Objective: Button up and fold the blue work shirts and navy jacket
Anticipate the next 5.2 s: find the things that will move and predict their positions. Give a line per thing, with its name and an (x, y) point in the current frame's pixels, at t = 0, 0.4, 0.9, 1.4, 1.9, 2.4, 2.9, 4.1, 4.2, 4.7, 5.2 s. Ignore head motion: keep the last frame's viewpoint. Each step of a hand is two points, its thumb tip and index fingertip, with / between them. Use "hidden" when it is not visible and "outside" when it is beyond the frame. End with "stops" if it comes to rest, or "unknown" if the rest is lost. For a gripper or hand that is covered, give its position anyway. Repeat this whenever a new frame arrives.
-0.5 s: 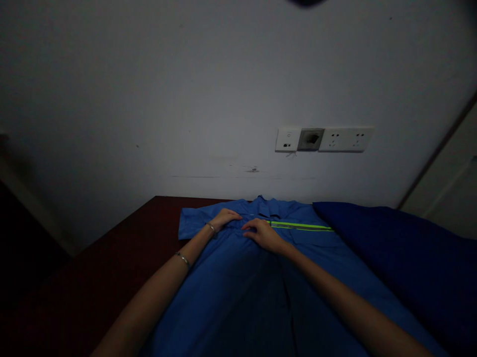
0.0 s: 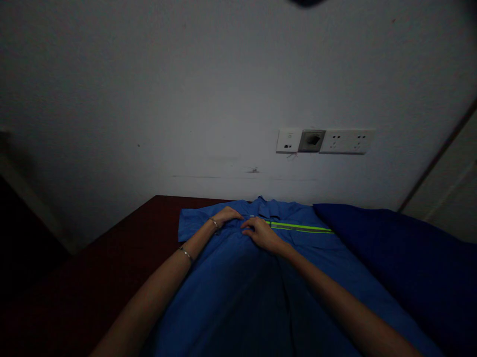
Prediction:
left hand: (243, 218)/(243, 220) (242, 215)/(239, 215) (240, 219)/(239, 221) (240, 222)/(240, 222) (242, 222)/(241, 224) (242, 224)/(242, 227) (242, 222)/(241, 230) (241, 231)/(244, 224) (241, 231)/(244, 225) (242, 228)/(243, 224) (240, 219)/(240, 221)

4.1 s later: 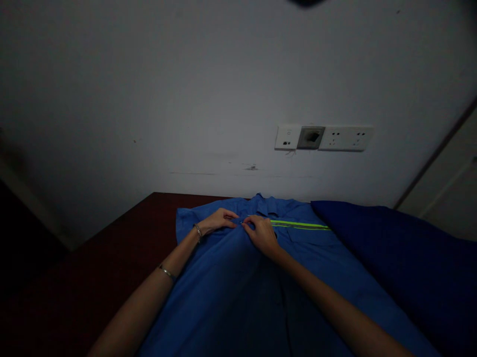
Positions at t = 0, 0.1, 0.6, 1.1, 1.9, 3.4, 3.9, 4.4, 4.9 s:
left hand: (239, 228)/(241, 221) (239, 228)/(242, 222) (240, 225)/(241, 221) (238, 216)/(237, 219) (238, 215)/(238, 217) (233, 222)/(240, 223) (237, 223)/(240, 221) stops

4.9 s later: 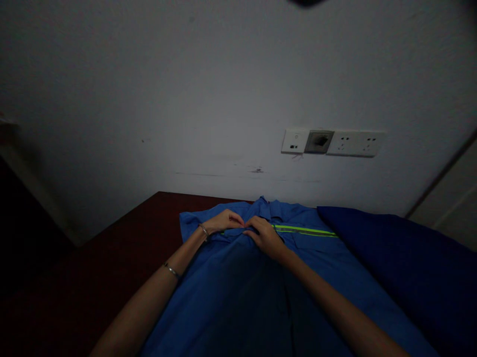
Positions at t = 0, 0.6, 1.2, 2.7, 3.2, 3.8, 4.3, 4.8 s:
left hand: (243, 228)/(245, 228) (247, 227)/(244, 227) (245, 227)/(244, 228) (201, 213)/(192, 209) unknown
right hand: (244, 233)/(245, 230) (250, 230)/(247, 233) (250, 227)/(248, 229) (245, 240)/(241, 234) (237, 274)/(236, 249) (233, 263)/(234, 238) (324, 225)/(315, 225) (333, 242)/(322, 238)

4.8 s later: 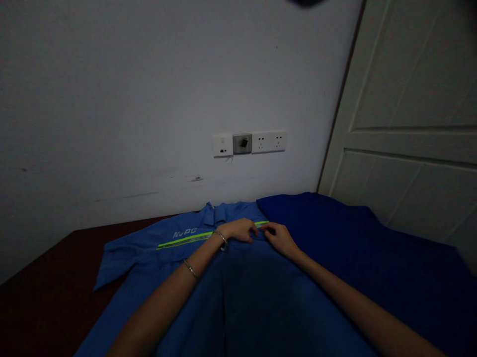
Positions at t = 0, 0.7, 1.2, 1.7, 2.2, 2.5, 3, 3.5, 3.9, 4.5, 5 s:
left hand: (251, 242)/(259, 238) (255, 234)/(256, 236) (249, 223)/(251, 227) (253, 230)/(254, 228) (252, 225)/(251, 229) (254, 226)/(251, 231) (255, 224)/(255, 229) (248, 214)/(250, 217) (250, 227)/(253, 228) stops
right hand: (266, 232)/(259, 231) (265, 235)/(259, 235) (260, 240)/(251, 238) (259, 239)/(259, 242) (257, 235)/(258, 238) (258, 232)/(258, 233) stops

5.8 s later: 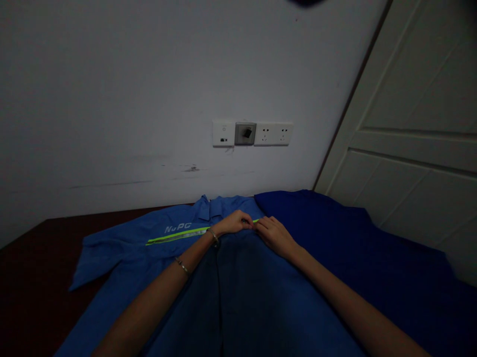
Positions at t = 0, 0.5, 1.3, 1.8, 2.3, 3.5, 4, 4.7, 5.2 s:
right hand: (257, 231)/(254, 231) (259, 229)/(255, 230) (256, 228)/(256, 232) (257, 231)/(254, 230) (257, 230)/(256, 227) (259, 228)/(252, 224) (260, 226)/(255, 219) (262, 227)/(255, 221) (257, 226)/(253, 224)

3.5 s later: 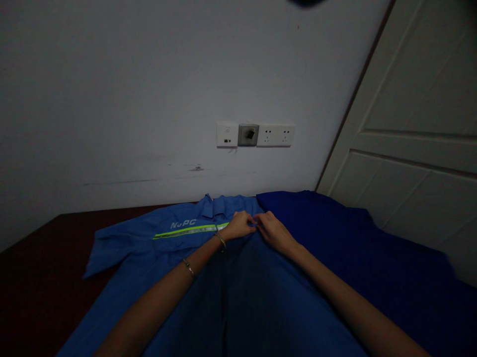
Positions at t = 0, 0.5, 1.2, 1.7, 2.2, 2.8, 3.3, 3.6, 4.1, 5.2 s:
blue work shirt with neon stripe: (224, 271) (223, 271) (223, 271) (223, 271) (223, 272) (223, 272) (224, 279) (223, 288) (225, 304) (225, 316)
left hand: (255, 229)/(256, 226) (256, 230)/(256, 226) (259, 228)/(254, 228) (258, 229)/(255, 227) (250, 231)/(252, 226) (248, 229)/(251, 225) (230, 219)/(226, 224) (210, 251)/(206, 254) (208, 258)/(210, 259) unknown
right hand: (261, 225)/(254, 221) (262, 224)/(257, 217) (264, 225)/(257, 219) (259, 224)/(255, 222) (258, 228)/(253, 225) (256, 231)/(252, 226) (244, 244)/(237, 243) (223, 265)/(221, 257) (224, 263)/(223, 258) (228, 261)/(224, 255)

